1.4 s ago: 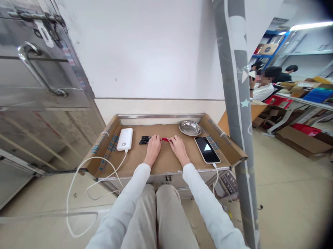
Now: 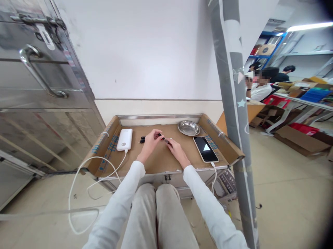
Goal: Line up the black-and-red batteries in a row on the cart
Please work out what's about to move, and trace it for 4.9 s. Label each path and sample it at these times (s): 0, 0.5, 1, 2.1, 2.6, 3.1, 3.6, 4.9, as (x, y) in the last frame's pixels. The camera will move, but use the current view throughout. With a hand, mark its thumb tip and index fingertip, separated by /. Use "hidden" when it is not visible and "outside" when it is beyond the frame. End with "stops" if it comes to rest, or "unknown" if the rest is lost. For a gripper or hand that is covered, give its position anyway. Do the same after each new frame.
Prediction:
black-capped marker: (144, 142) (144, 142) (144, 142) (144, 142) (147, 142) (162, 142) (158, 141) (166, 143)
left hand: (163, 136)/(161, 133) (155, 140)/(154, 139) (162, 143)/(163, 142) (160, 142)/(161, 142) (147, 145)/(147, 143) (165, 143)/(162, 140) (156, 139)/(154, 136) (163, 148)/(165, 147)
right hand: (167, 144)/(164, 139) (169, 142)/(166, 141) (173, 140)/(170, 139) (173, 143)/(169, 142) (170, 146)/(164, 143) (169, 146)/(165, 142) (169, 146)/(166, 141) (172, 151)/(170, 152)

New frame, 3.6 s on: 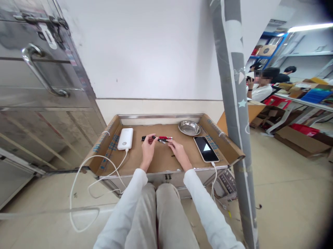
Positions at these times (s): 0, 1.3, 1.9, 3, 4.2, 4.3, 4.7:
black-capped marker: (159, 140) (166, 143) (165, 142) hidden (165, 142) stops
black-capped marker: (146, 140) (146, 140) (146, 140) (159, 143) (170, 153) (168, 148) (165, 144)
left hand: (157, 138)/(155, 136) (164, 147)/(165, 147) (158, 141)/(158, 141) (156, 144)/(157, 144) (164, 154)/(164, 154) (162, 149)/(163, 149) (160, 145)/(162, 144)
right hand: (170, 145)/(166, 141) (172, 150)/(171, 151) (174, 143)/(171, 143) (167, 139)/(165, 138) (175, 141)/(174, 138) (173, 141)/(172, 139) (165, 150)/(162, 146)

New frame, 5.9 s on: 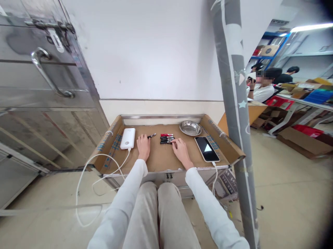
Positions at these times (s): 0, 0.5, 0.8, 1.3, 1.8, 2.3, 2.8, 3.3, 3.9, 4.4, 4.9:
black-capped marker: (150, 136) (165, 138) (162, 136) (167, 145) (167, 145) (167, 144) (167, 144) (167, 144) (168, 144) (167, 143) (168, 141)
left hand: (149, 139)/(148, 138) (166, 142)/(166, 137) (161, 136)/(160, 132) (164, 148)/(164, 147) (163, 151)/(165, 148) (160, 145)/(162, 144) (150, 141)/(152, 140) (151, 141)/(153, 140) (165, 147)/(165, 147) (165, 141)/(165, 140) (167, 143)/(167, 140)
right hand: (174, 144)/(172, 143) (170, 139)/(168, 140) (170, 142)/(168, 141) (170, 146)/(170, 145) (170, 151)/(168, 149) (173, 144)/(171, 142) (180, 143)/(178, 138) (180, 144)/(176, 139) (172, 147)/(171, 145) (172, 140)/(170, 140) (171, 142)/(168, 141)

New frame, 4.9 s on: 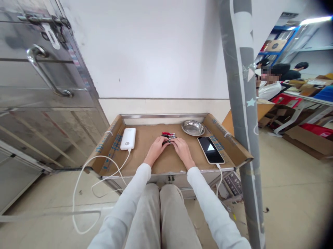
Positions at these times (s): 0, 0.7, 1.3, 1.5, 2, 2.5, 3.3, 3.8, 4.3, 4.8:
black-capped marker: (168, 142) (168, 142) (168, 142) (168, 142) (169, 141) (168, 141) (168, 141) (152, 141) stops
black-capped marker: (169, 141) (169, 141) (159, 137) (151, 138) stops
left hand: (168, 144)/(168, 141) (168, 143)/(168, 141) (160, 138)/(160, 138) (152, 137)/(154, 138) (165, 143)/(165, 143) (167, 145)/(168, 145) (168, 144)/(168, 142) (153, 142)/(153, 140) (167, 143)/(169, 143) (169, 142)/(170, 142)
right hand: (172, 143)/(170, 142) (176, 140)/(174, 139) (174, 144)/(170, 134) (176, 143)/(172, 142) (174, 143)/(173, 143) (170, 145)/(168, 145) (175, 142)/(173, 141) (179, 145)/(176, 143) (180, 145)/(180, 144) (179, 143)/(177, 143)

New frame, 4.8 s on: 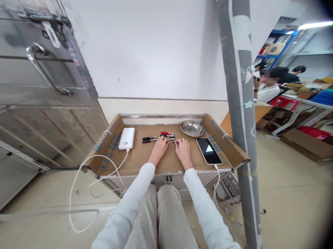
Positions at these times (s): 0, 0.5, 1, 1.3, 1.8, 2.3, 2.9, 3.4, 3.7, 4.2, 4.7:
black-capped marker: (170, 140) (170, 139) (169, 142) (160, 140) (149, 142) stops
left hand: (168, 142)/(169, 143) (169, 142)/(171, 138) (169, 144)/(169, 143) (162, 141)/(162, 140) (153, 144)/(155, 141) (165, 141)/(166, 141) (165, 140)/(166, 141) (165, 141)/(169, 138) (167, 140)/(169, 139) (166, 140)/(169, 137) (167, 140)/(170, 132)
right hand: (177, 143)/(176, 143) (174, 143)/(172, 143) (175, 143)/(173, 142) (171, 146)/(168, 134) (168, 141)/(166, 137) (175, 139)/(174, 138) (173, 141)/(172, 141) (174, 141)/(172, 141) (174, 140)/(172, 140) stops

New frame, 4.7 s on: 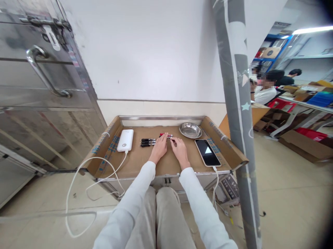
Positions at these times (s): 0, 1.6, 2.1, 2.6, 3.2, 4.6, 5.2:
red-capped marker: (166, 135) (166, 135) (166, 135) (166, 135) (166, 135) (170, 145) (159, 142)
black-capped marker: (166, 138) (146, 147) stops
right hand: (172, 141)/(170, 140) (167, 141)/(164, 138) (166, 142)/(163, 138) (170, 141)/(168, 136) (171, 142)/(169, 143) (175, 143)/(173, 141) (167, 150)/(166, 137)

